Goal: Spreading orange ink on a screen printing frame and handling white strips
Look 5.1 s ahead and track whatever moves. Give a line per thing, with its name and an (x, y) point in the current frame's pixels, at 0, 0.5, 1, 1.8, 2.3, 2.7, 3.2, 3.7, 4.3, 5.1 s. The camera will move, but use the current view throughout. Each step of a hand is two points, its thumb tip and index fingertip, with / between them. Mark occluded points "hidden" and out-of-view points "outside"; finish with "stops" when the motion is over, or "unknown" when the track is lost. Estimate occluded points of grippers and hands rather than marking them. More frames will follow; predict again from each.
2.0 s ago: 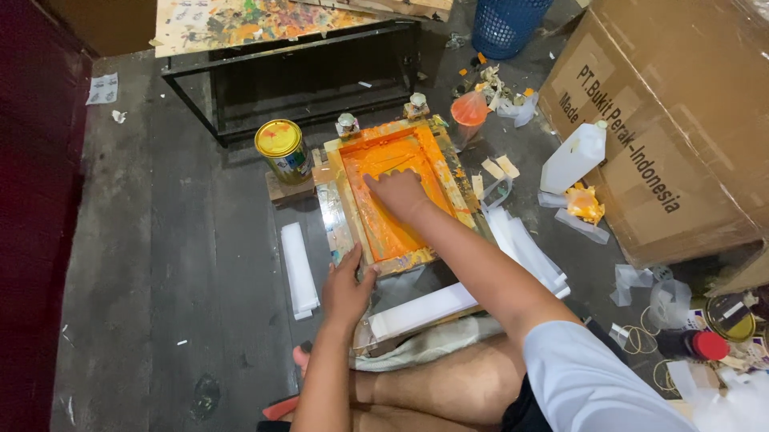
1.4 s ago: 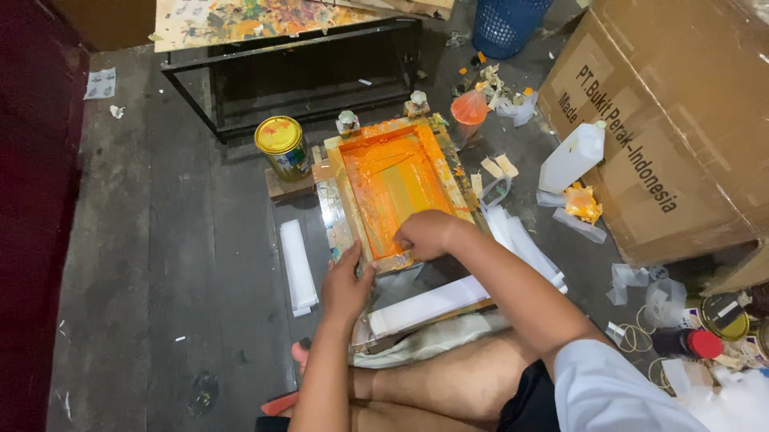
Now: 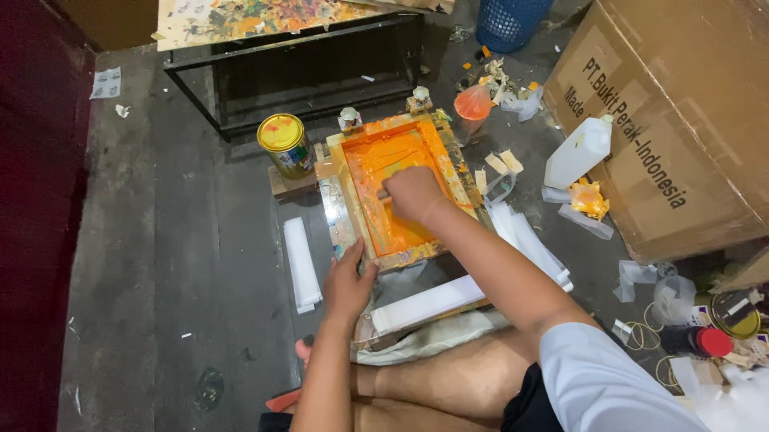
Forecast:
wooden screen printing frame with orange ink: (402, 191) (402, 191) (402, 191) (406, 190) (407, 189) (407, 188) (406, 186) (405, 184) (408, 167) (409, 164)
wooden squeegee: (402, 192) (405, 200) (423, 237) (475, 220) (469, 232) (470, 229) (477, 220) (479, 210) (494, 173) (499, 169)
translucent white strip: hidden hidden hidden hidden hidden hidden hidden (436, 251) (436, 251) (422, 239)
left hand: (376, 262)/(361, 239) (376, 262)/(361, 238) (377, 262)/(363, 238) (379, 280)/(362, 241) (381, 279)/(351, 241) (380, 276)/(350, 241) (376, 273)/(355, 248) (374, 269)/(352, 244) (390, 265)/(363, 240) (404, 269)/(406, 259)
right hand: (396, 201)/(392, 196) (405, 212)/(385, 200) (419, 244)/(414, 241) (481, 230)/(452, 216) (467, 253)/(439, 224) (461, 251)/(442, 226) (462, 242)/(449, 224) (468, 239)/(456, 211) (471, 211)/(467, 184) (469, 206)/(473, 175)

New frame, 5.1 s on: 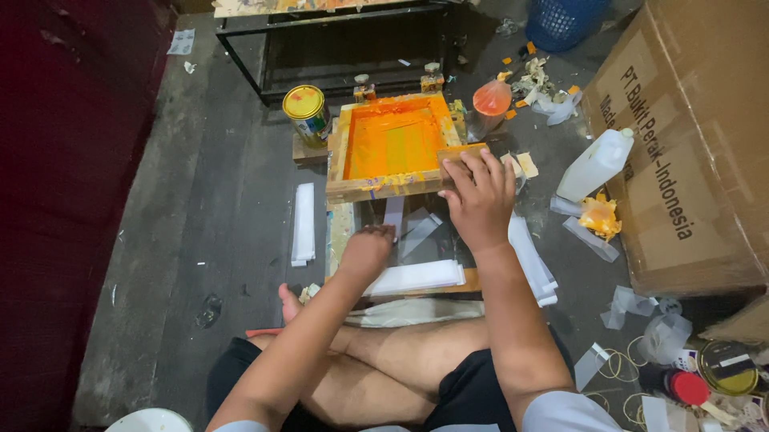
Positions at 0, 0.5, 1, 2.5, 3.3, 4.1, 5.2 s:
wooden screen printing frame with orange ink: (393, 144) (396, 150) (397, 164) stops
wooden squeegee: (464, 160) (463, 168) (458, 196) (458, 215) stops
translucent white strip: (393, 216) (362, 233) (365, 239) (345, 230) (328, 226) (340, 222) (353, 220)
left hand: (385, 245)/(390, 236) (313, 259)/(322, 244) (313, 250)/(314, 240) (310, 240)/(310, 230) (292, 239)/(289, 231) (305, 238)/(301, 238) (311, 240)/(307, 226)
right hand: (442, 193)/(447, 163) (443, 203)/(444, 174) (442, 231)/(429, 194) (364, 221)/(369, 221) (379, 211)/(376, 205) (394, 211)/(390, 207) (395, 207)/(398, 186)

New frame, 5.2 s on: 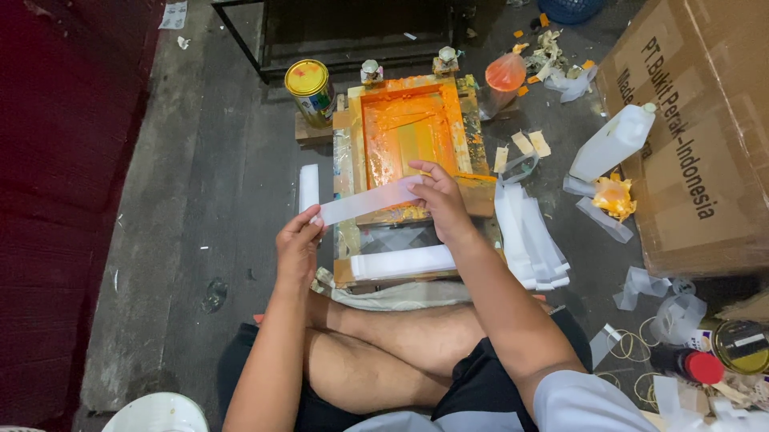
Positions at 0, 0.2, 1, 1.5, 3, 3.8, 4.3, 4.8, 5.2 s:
translucent white strip: (369, 200) (372, 198) (381, 202) (400, 212) (382, 218) (346, 214) (302, 213) (298, 193) (308, 199)
left hand: (321, 222)/(316, 208) (323, 222)/(316, 207) (334, 225)/(326, 211) (349, 232)/(341, 219) (336, 229)/(329, 220) (300, 227)/(299, 211) (261, 250)/(262, 239) (296, 237)/(298, 233) (312, 237)/(313, 233)
right hand: (409, 186)/(412, 165) (408, 187)/(404, 169) (411, 186)/(390, 169) (368, 217)/(357, 201) (372, 213)/(363, 207) (394, 201)/(388, 191) (340, 178)/(334, 170) (299, 154)/(293, 151) (311, 167)/(304, 167)

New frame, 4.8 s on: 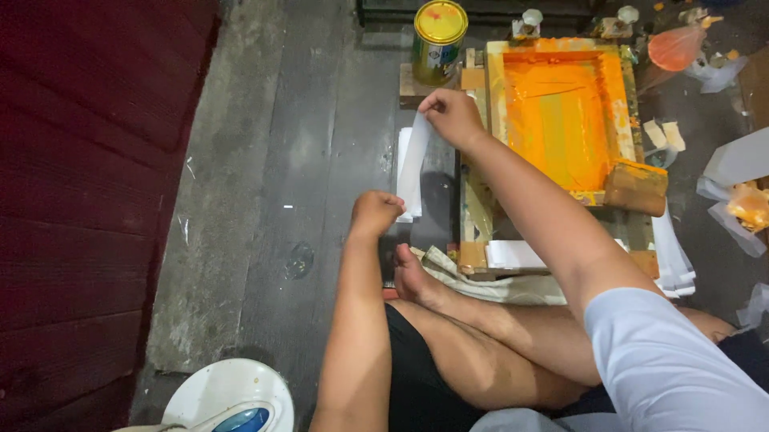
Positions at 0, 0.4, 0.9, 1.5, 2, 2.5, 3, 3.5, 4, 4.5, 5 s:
left hand: (401, 209)/(403, 205) (411, 211)/(411, 206) (412, 215)/(406, 208) (439, 222)/(418, 191) (442, 228)/(426, 204) (441, 225)/(420, 208) (439, 221)/(423, 201) (440, 218)/(422, 198) (445, 188)/(427, 172) (539, 262)/(531, 238) (528, 270)/(523, 240)
right hand: (426, 114)/(420, 109) (416, 130)/(408, 129) (416, 145)/(405, 134) (391, 161)/(394, 139) (390, 166)/(396, 142) (393, 163)/(399, 142) (395, 164)/(400, 144) (397, 169)/(400, 146) (462, 204)/(453, 197) (686, 282)/(675, 263) (598, 265)/(586, 238)

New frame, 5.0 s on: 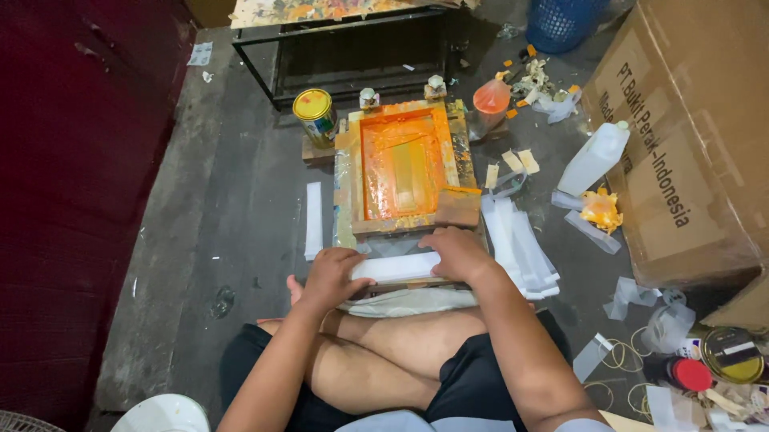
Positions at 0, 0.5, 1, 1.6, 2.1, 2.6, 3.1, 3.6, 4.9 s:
translucent white strip: (399, 266) (399, 266) (392, 261) (382, 226) (387, 221) (402, 226) (418, 236) (386, 233) (376, 219)
left hand: (372, 281)/(366, 257) (372, 279)/(365, 257) (372, 274)/(364, 252) (342, 240)/(337, 228) (341, 238)/(338, 231) (352, 240)/(350, 233) (370, 250)/(366, 240) (343, 236)/(340, 229) (333, 234)/(329, 227)
right hand: (434, 271)/(423, 250) (429, 277)/(416, 254) (424, 270)/(416, 248) (427, 221)/(428, 211) (433, 207)/(433, 204) (386, 240)/(390, 238) (369, 244)/(373, 243) (383, 234)/(392, 242) (426, 210)/(423, 203)

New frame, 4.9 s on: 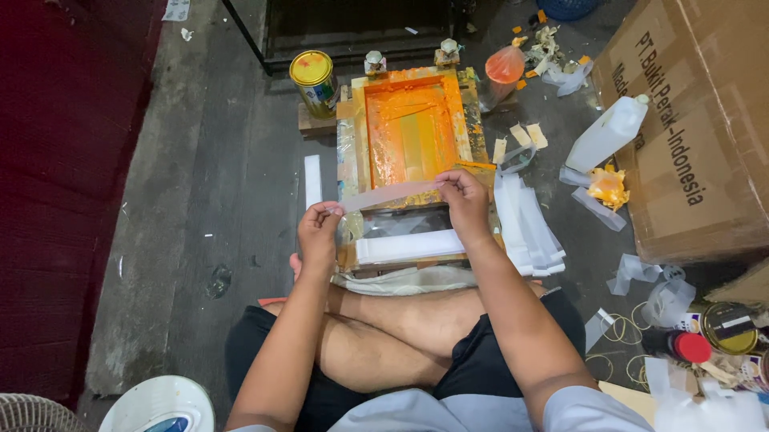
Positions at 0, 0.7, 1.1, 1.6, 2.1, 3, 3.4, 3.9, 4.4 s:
translucent white strip: (388, 194) (395, 193) (404, 195) (401, 196) (400, 205) (427, 220) (436, 235) (416, 234) (381, 228)
left hand: (341, 210)/(336, 203) (349, 215)/(346, 212) (347, 225)/(351, 205) (351, 214)/(345, 204) (358, 215)/(351, 208) (375, 229)/(366, 225) (385, 240)/(370, 232) (372, 240)/(375, 222) (342, 232)/(346, 218)
right hand: (440, 185)/(437, 178) (450, 180)/(451, 179) (463, 174)/(456, 172) (442, 180)/(452, 161) (415, 201)/(413, 189) (385, 233)/(377, 215) (383, 232)/(372, 224) (389, 224)/(375, 223) (396, 223)/(384, 220)

